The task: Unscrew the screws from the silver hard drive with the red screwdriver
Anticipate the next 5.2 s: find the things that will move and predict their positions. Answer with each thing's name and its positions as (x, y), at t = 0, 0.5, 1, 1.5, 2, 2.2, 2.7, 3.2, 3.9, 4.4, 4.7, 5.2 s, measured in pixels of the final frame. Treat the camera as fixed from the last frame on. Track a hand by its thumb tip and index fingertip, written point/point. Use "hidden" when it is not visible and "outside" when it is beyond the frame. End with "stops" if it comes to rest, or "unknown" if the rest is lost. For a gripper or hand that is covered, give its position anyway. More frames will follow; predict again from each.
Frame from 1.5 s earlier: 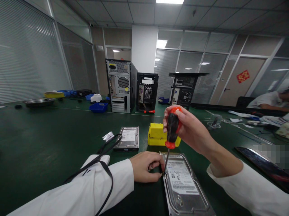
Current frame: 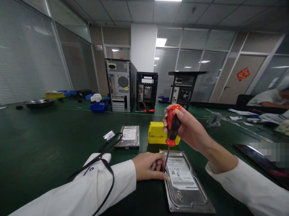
red and black screwdriver: (172, 134) (171, 133) (171, 133) (172, 133) (173, 133) (178, 134) (175, 134) (175, 133) (177, 133) (174, 133) stops
right hand: (176, 112)/(170, 110) (177, 111)/(169, 110) (178, 110)/(169, 110) (179, 108)/(170, 110) (179, 109)/(168, 110) (175, 115)/(175, 112) (173, 116)/(172, 110) (175, 115)/(172, 111) (179, 110)/(172, 109) (174, 111)/(168, 107) (172, 113)/(168, 111) (179, 105)/(170, 110)

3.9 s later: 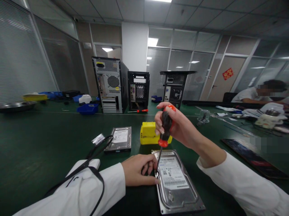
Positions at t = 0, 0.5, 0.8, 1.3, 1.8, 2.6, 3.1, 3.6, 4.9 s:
right hand: (166, 110)/(159, 109) (161, 111)/(155, 108) (158, 114)/(155, 112) (166, 106)/(157, 111) (167, 107)/(155, 107) (162, 115)/(163, 112) (164, 114)/(161, 111) (166, 108)/(164, 113) (166, 107)/(162, 111)

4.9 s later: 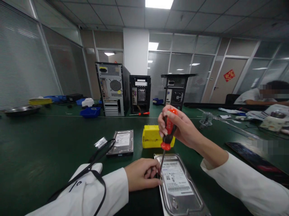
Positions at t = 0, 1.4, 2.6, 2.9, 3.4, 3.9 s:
left hand: (163, 187)/(159, 178) (164, 186)/(160, 178) (163, 194)/(159, 178) stops
right hand: (169, 112)/(165, 116) (169, 113)/(160, 116) (161, 121)/(161, 116) (164, 118)/(158, 115) (168, 115)/(158, 119) (172, 110)/(158, 120)

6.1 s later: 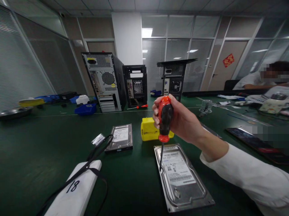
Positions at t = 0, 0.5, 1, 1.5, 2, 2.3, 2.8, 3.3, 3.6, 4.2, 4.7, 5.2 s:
right hand: (172, 95)/(158, 104) (172, 101)/(164, 104) (172, 100)/(162, 105) (164, 109)/(158, 105) (162, 110)/(158, 105) (168, 99)/(154, 101) (166, 100)/(154, 102) (168, 101)/(157, 103) (173, 100)/(162, 103) (169, 100)/(153, 102) (166, 100)/(151, 102) (169, 95)/(155, 103)

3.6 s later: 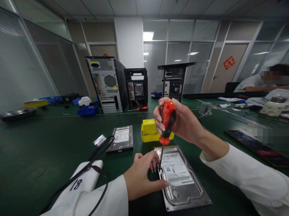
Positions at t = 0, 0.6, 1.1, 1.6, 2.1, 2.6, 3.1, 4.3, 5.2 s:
red and black screwdriver: (166, 132) (160, 132) (159, 131) (161, 132) (163, 133) (163, 133) (164, 131) (163, 130) (170, 135)
left hand: (171, 186)/(158, 168) (170, 187)/(158, 169) (171, 186)/(159, 168) (170, 186)/(158, 168) (170, 186)/(159, 168) (169, 186)/(159, 169) (170, 185)/(158, 168) (170, 187)/(158, 169) (146, 145)/(147, 142)
right hand: (169, 105)/(160, 107) (166, 105)/(152, 106) (164, 104)/(150, 106) (166, 100)/(153, 107) (167, 100)/(151, 105) (161, 109)/(155, 109) (159, 108)/(155, 108) (155, 113)/(154, 110) (167, 139)/(166, 136)

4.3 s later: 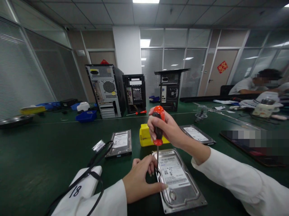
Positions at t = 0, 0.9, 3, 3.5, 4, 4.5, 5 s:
red and black screwdriver: (158, 134) (167, 138) (149, 139) (149, 139) (148, 138) (159, 137) (205, 163)
left hand: (168, 190)/(157, 172) (145, 149)/(145, 146) (141, 151)/(145, 144) (141, 150)/(145, 143) (141, 151)/(145, 144) (145, 152)/(141, 151) (169, 161)/(164, 146)
right hand: (151, 119)/(150, 116) (164, 143)/(164, 140) (148, 143)/(147, 138) (146, 144)/(146, 138) (146, 142)/(146, 137) (153, 141)/(151, 136) (174, 148)/(173, 150)

